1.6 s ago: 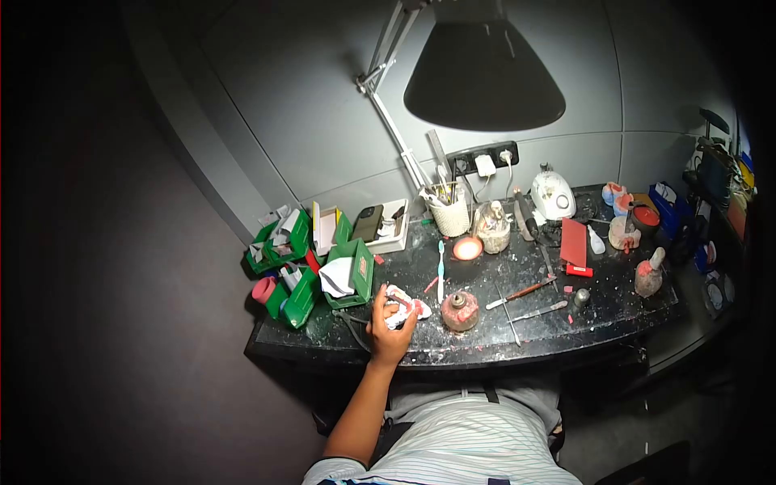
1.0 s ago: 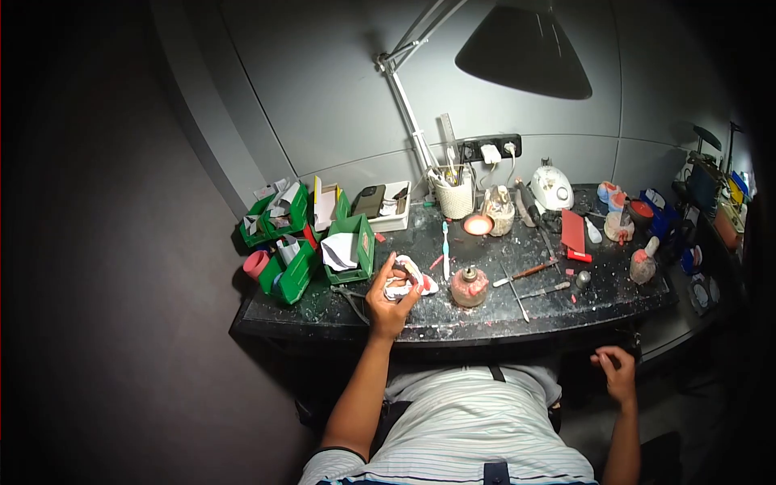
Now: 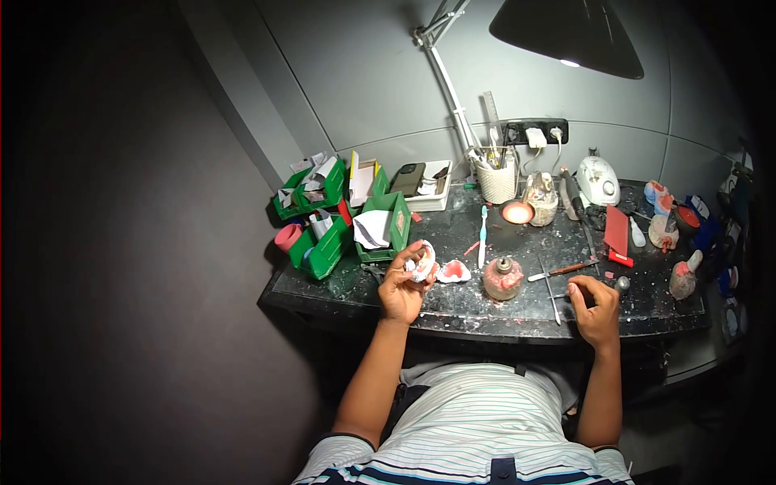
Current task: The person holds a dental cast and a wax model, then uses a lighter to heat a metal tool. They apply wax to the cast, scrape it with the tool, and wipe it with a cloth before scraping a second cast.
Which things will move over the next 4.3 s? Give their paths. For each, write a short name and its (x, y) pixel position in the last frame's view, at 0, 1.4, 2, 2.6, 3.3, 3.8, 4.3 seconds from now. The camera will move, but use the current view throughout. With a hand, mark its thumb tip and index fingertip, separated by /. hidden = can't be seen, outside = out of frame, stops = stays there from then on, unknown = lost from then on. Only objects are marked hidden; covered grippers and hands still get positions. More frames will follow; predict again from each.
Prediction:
white horseshoe-shaped dental cast with pink wax: (422, 262) (408, 299) (411, 278) (412, 265) (407, 255) (415, 255) (424, 261)
left hand: (406, 274)/(419, 242) (405, 270)/(439, 268) (378, 259)/(417, 246) (386, 257)/(402, 242) (417, 261)/(391, 236) (432, 267)/(408, 248) (440, 273)/(415, 254)

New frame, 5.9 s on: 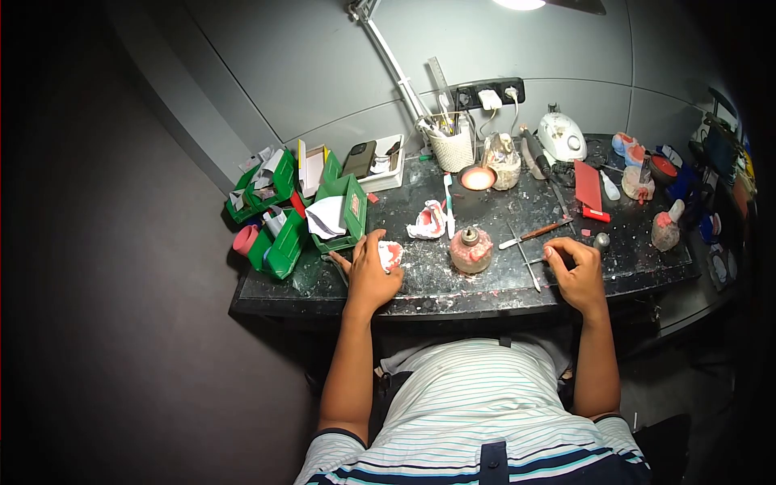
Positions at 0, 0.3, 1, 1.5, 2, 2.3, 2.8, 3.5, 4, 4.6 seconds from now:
white rounded dental cast with pink wax: (388, 255) (393, 247) (421, 206) (433, 220) stops
left hand: (394, 269)/(382, 234) (400, 265)/(387, 229) (433, 220)/(413, 198) (433, 232)/(422, 220) (427, 255)/(407, 229) (432, 262)/(419, 245) (434, 263)/(419, 240) (439, 264)/(425, 262) (442, 263)/(425, 255) (440, 263)/(425, 264)
right hand: (550, 250)/(551, 250) (549, 250)/(551, 250) (549, 250)/(551, 249) (550, 251)/(551, 249) (552, 250)/(553, 245) (551, 251)/(557, 234) (543, 256)/(550, 245) (542, 257)/(548, 246) (542, 259)/(549, 255) (542, 261)/(547, 260)

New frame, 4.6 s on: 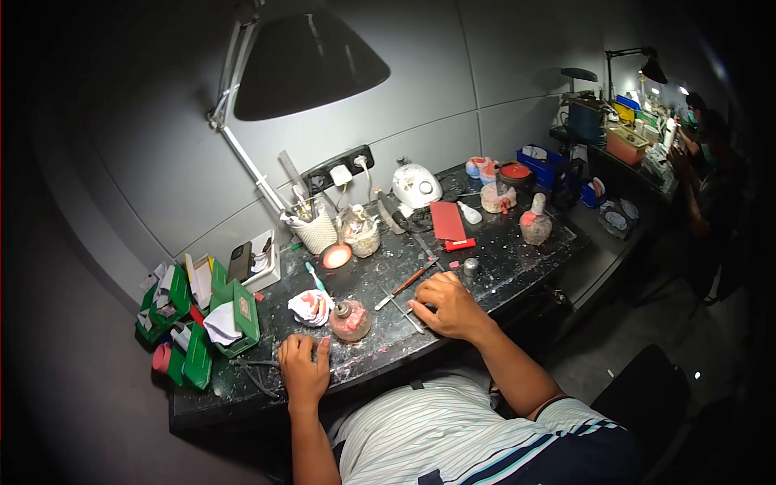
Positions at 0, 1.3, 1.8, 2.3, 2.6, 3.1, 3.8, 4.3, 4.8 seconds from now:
small metal burner cap: (470, 266) (384, 277) (334, 305) (336, 306) (336, 304) (348, 297) (373, 260) (389, 237) (389, 237)
wax-stained glass alcohol burner: (349, 320) (349, 320) (349, 320) (349, 320) (349, 322) (359, 313) (391, 255) stops
right hand: (413, 306)/(420, 304) (386, 290)/(382, 267) (341, 315)/(338, 296) (340, 320)/(341, 305) (346, 336)/(337, 303) (359, 330)/(350, 291) (379, 280)/(374, 270) (358, 320)/(358, 317) (369, 295)/(361, 279)

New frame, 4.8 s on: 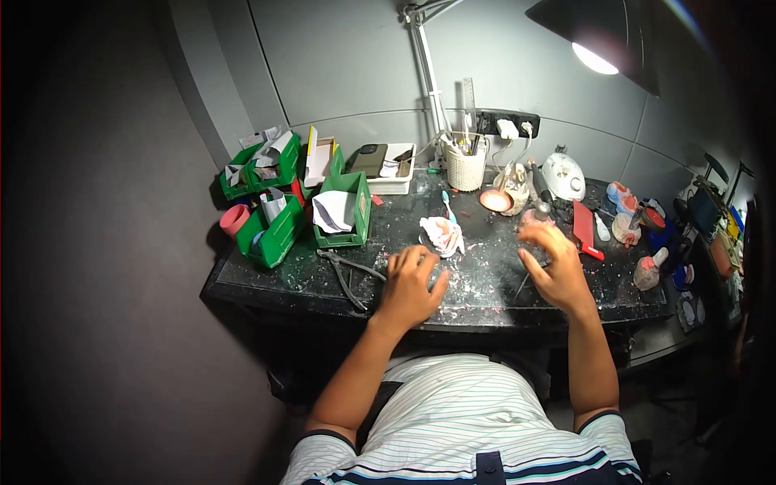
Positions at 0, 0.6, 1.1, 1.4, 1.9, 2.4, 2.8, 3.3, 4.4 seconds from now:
green plastic bin: (343, 211) (386, 220) (390, 220) (378, 227) stops
folded white paper: (333, 211) (374, 217) (371, 217) (362, 187) (373, 196) (373, 198) (365, 198) (362, 196) (383, 194)
flat metal carving tool: hidden hidden (548, 291) (559, 276) (447, 284) (405, 250) (407, 233) (409, 212) (526, 314)
light blue dental cast: hidden hidden hidden (376, 239) (376, 239) (376, 239) (372, 243) (391, 230) (484, 302)
left hand: (440, 272)/(432, 261) (365, 224)/(357, 197) (360, 210)/(354, 200) (337, 171)/(335, 169) (352, 202)/(346, 187) (350, 200)/(360, 203) (359, 214)/(356, 212) (354, 210)/(354, 209) (470, 312)/(478, 284)
right hand: (525, 254)/(525, 235) (537, 291)/(541, 280) (549, 289)/(555, 285) (559, 278)/(564, 278) (444, 290)/(442, 267) (414, 255)/(413, 247) (390, 235)/(394, 236) (402, 227)/(422, 226) (494, 308)/(498, 285)

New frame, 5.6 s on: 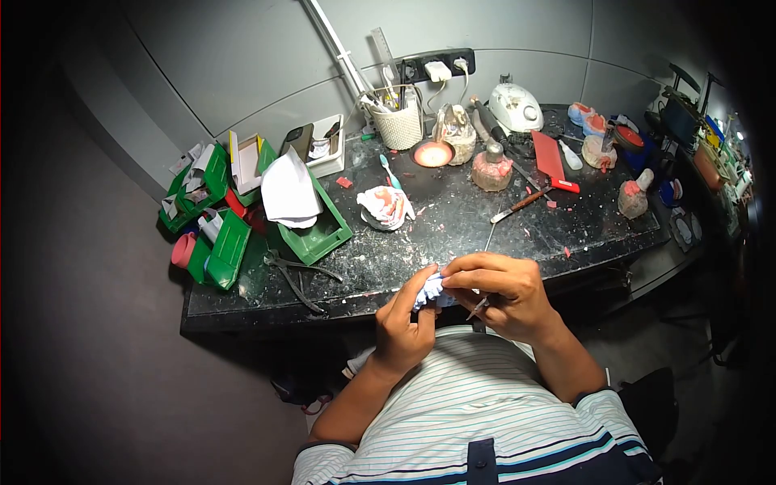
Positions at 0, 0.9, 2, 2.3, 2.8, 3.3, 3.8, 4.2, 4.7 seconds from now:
flat metal carving tool: (478, 307) (483, 342) (496, 306) (491, 290) (484, 266) (507, 267) (470, 279) (473, 280) (477, 279)
light blue dental cast: (433, 292) (431, 304) (432, 318) (431, 310) (432, 310) (439, 308) (420, 307) stops
left hand: (425, 295)/(431, 267) (404, 318)/(418, 280) (429, 315)/(438, 291) (427, 306)/(434, 285) (418, 309)/(426, 275) (432, 319)/(435, 272) (447, 317)/(420, 292) stops
right hand: (463, 297)/(449, 282) (452, 315)/(453, 300) (453, 298)/(451, 289) (453, 288)/(452, 276) (488, 259)/(472, 237) (500, 254)/(486, 248) (440, 324)/(438, 307) stops

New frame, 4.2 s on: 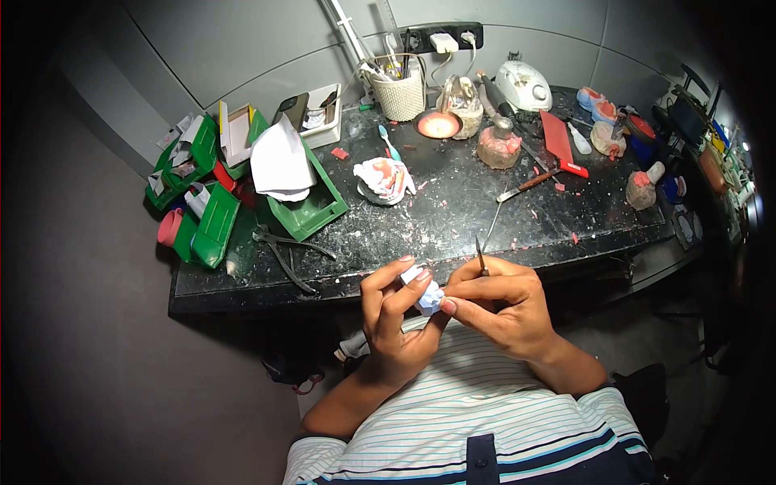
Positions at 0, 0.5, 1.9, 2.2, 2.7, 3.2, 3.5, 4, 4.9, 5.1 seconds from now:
flat metal carving tool: (483, 263) (487, 263) (499, 242) (479, 255) (467, 262) (465, 264) (464, 266) (467, 261) (481, 246) (482, 244)
light blue dental cast: (424, 291) (426, 293) (424, 276) (431, 302) (423, 305) (421, 308) (420, 309) (421, 305) (431, 292) (429, 290)
left hand: (453, 301)/(425, 275) (454, 300)/(426, 276) (440, 293)/(430, 247) (432, 320)/(442, 269) (419, 324)/(432, 262) (407, 330)/(434, 266) (406, 335)/(438, 269) (409, 327)/(435, 263) (411, 284)/(437, 255) (408, 280)/(435, 254)
right hand: (447, 308)/(443, 294) (449, 307)/(445, 293) (460, 281)/(460, 271) (452, 314)/(449, 288) (451, 314)/(444, 297) (448, 318)/(444, 301) (447, 322)/(443, 304) (446, 313)/(442, 294) (451, 292)/(449, 273) (452, 287)/(451, 270)

